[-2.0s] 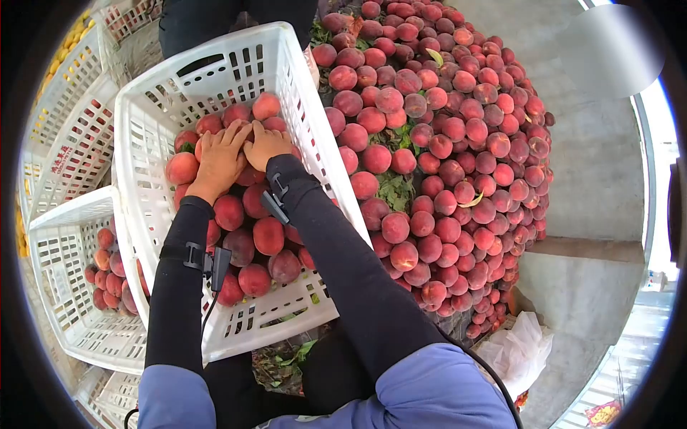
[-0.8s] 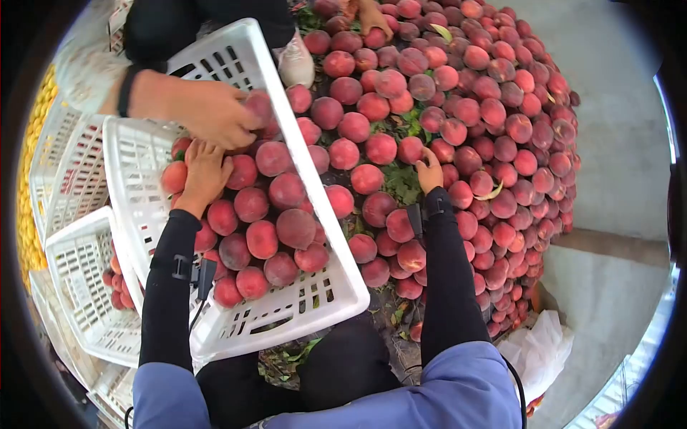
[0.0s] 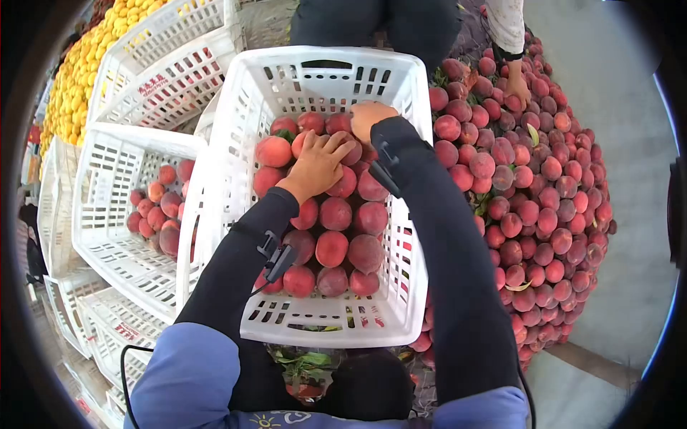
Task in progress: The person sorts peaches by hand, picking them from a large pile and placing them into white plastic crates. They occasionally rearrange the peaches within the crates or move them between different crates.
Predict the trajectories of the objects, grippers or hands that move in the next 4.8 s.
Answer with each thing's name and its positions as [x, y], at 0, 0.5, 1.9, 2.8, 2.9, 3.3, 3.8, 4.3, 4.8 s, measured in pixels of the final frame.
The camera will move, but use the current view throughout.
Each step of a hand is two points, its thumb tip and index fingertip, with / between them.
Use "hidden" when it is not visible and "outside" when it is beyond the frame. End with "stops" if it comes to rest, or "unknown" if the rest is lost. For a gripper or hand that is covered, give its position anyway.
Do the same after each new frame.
red peach: [426, 178] [365, 128] hidden hidden hidden hidden hidden hidden hidden
large red peach: hidden hidden hidden [454, 277] [472, 285] [314, 299] [255, 278] [259, 278] [262, 279]
left hand: [338, 164]/[354, 142] [344, 164]/[347, 142] [330, 159]/[338, 129] [239, 234]/[247, 217] [251, 241]/[258, 220] [331, 329]/[347, 278] [271, 295]/[278, 279] [276, 289]/[282, 283] [292, 277]/[278, 280]
right hand: [356, 118]/[356, 115] [368, 147]/[371, 129] [357, 152]/[363, 138] [439, 282]/[451, 268] [462, 291]/[476, 271] [337, 339]/[349, 286] [444, 329]/[450, 316] [419, 323]/[436, 305] [442, 307]/[456, 289]

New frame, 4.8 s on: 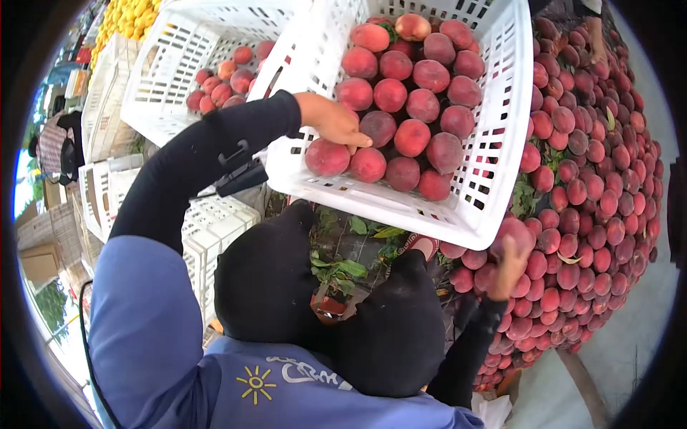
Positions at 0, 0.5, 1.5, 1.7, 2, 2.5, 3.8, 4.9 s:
large red peach: [327, 157] [327, 157] [327, 157] [327, 157] [333, 153] [346, 139] [348, 141] hidden
dusky red peach: [513, 237] [351, 164] [426, 170] [535, 240] [461, 266] [456, 255] [456, 243] [456, 243]
red peach: hidden hidden hidden hidden hidden hidden [538, 236] [390, 153]
left hand: [370, 147]/[348, 155] [356, 147]/[341, 148] [359, 147]/[349, 149] [354, 165]/[347, 154] [331, 175]/[354, 149] [344, 161]/[376, 130] [352, 165]/[375, 128] [375, 163]/[408, 131]
right hand: [507, 237]/[521, 225] [317, 179]/[301, 134] [429, 213]/[437, 133] [543, 265]/[549, 225] [468, 271]/[473, 256] [453, 263]/[475, 254] [555, 245]/[550, 224] [576, 241]/[580, 221]

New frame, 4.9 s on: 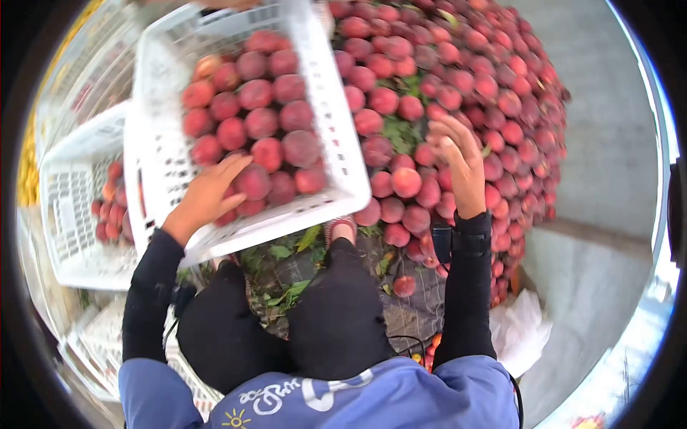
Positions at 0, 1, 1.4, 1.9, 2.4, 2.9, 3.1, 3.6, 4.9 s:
large red peach: hidden [388, 183] [346, 182] [267, 182] [284, 180] [304, 176] stops
bright red peach: hidden hidden hidden hidden hidden hidden hidden [445, 171] [193, 164]
left hand: [242, 198]/[249, 157] [273, 187]/[262, 156] [212, 175]/[214, 144] [178, 167]/[177, 156] [180, 166]/[177, 158] [186, 165]/[183, 156] [219, 174]/[219, 151] [287, 199]/[317, 174] [163, 143]/[164, 122]
right hand: [445, 140]/[441, 120] [382, 198]/[381, 181] [377, 186]/[378, 161] [283, 194]/[261, 164] [301, 191]/[285, 156] [437, 168]/[435, 141] [473, 232]/[474, 224] [434, 170]/[442, 158] [204, 173]/[191, 146]

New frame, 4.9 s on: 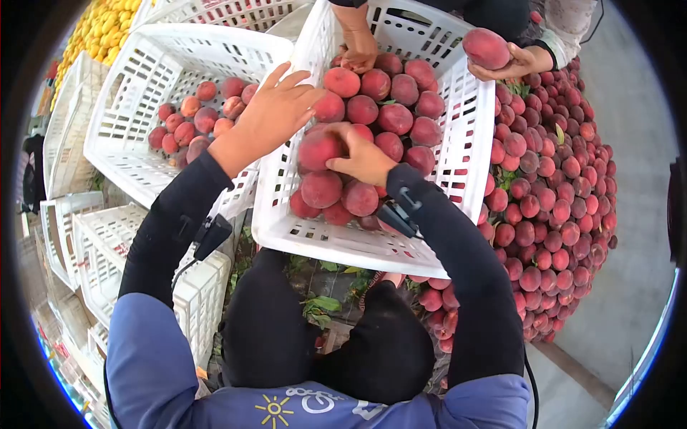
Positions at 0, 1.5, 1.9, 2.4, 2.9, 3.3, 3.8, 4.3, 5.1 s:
bright red peach: [320, 149] [310, 150] [301, 150] [301, 149] [317, 153] hidden hidden hidden hidden
large dark red peach: hidden [535, 209] [535, 209] [535, 209] [532, 202] [527, 212] [487, 171] [421, 153] [376, 159]
left hand: [309, 112]/[323, 93] [333, 162]/[370, 124] [328, 163]/[351, 133] [329, 164]/[348, 140] [359, 162]/[379, 139] [516, 252]/[550, 203] [487, 187]/[483, 152] [435, 184]/[439, 124] [362, 174]/[400, 157]
right hand: [328, 165]/[327, 130] [484, 211]/[501, 204] [496, 202]/[504, 196] [525, 218]/[541, 217] [535, 205]/[538, 200] [552, 220]/[518, 204] [500, 184]/[477, 160] [513, 206]/[483, 178] [508, 242]/[498, 224]

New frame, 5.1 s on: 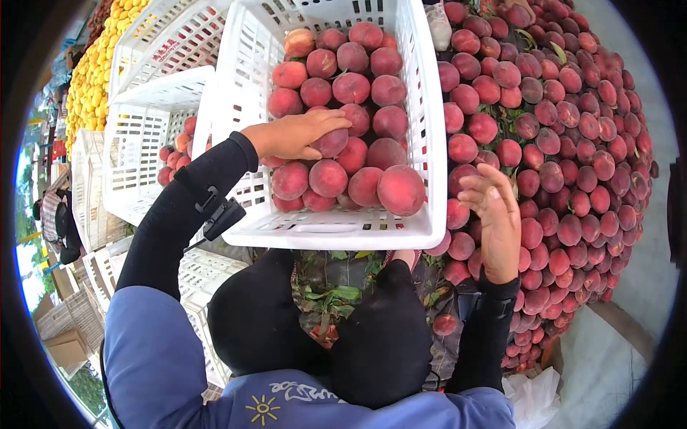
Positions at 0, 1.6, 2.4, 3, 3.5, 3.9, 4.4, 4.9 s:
large dark red peach: [327, 136] [369, 126] [371, 133] [343, 133] [324, 134] stops
bright red peach: hidden hidden [561, 264] [295, 96] [291, 109] stops
left hand: [316, 155]/[349, 125] [369, 146]/[376, 102] [367, 151]/[383, 117] [364, 151]/[369, 124] [358, 145]/[367, 125] [315, 102]/[317, 78] [341, 90]/[345, 71] [224, 95]/[228, 77]
right hand: [494, 188]/[479, 168] [454, 273]/[455, 263] [559, 256]/[563, 254] [286, 118]/[299, 69] [308, 95]/[302, 72] [525, 246]/[522, 235] [493, 278]/[496, 270] [552, 254]/[573, 255]

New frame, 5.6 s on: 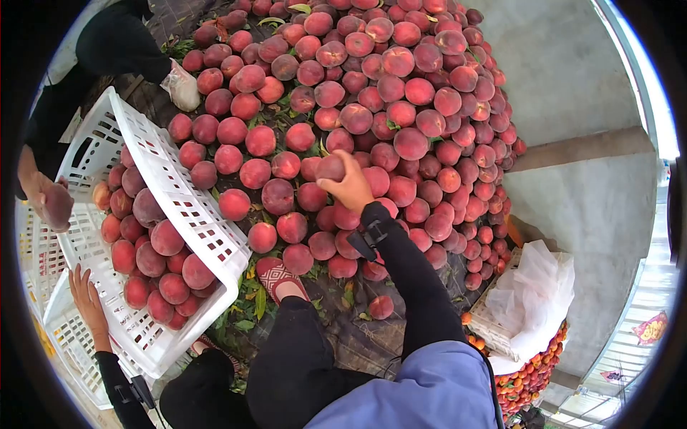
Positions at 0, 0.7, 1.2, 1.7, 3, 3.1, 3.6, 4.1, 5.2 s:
dusky red peach: [331, 169] [306, 177] [306, 177] [306, 177] hidden hidden hidden hidden hidden
red peach with yellow patch: hidden hidden [384, 65] [171, 120] [179, 256] [181, 255] [182, 251] [125, 326] outside
left hand: [88, 284]/[84, 271] [90, 287]/[85, 274] [90, 288]/[87, 277] [91, 287]/[86, 276] [91, 286]/[86, 277] [109, 293]/[104, 280] [190, 283]/[181, 263] [125, 339]/[117, 298] outside/[151, 425]
right hand: [330, 172]/[347, 146] [457, 108]/[456, 103] [377, 94]/[376, 77] [179, 139]/[159, 105] [192, 253]/[168, 249] [190, 251]/[170, 244] [195, 257]/[174, 240] [142, 344]/[109, 308] [248, 419]/[187, 407]

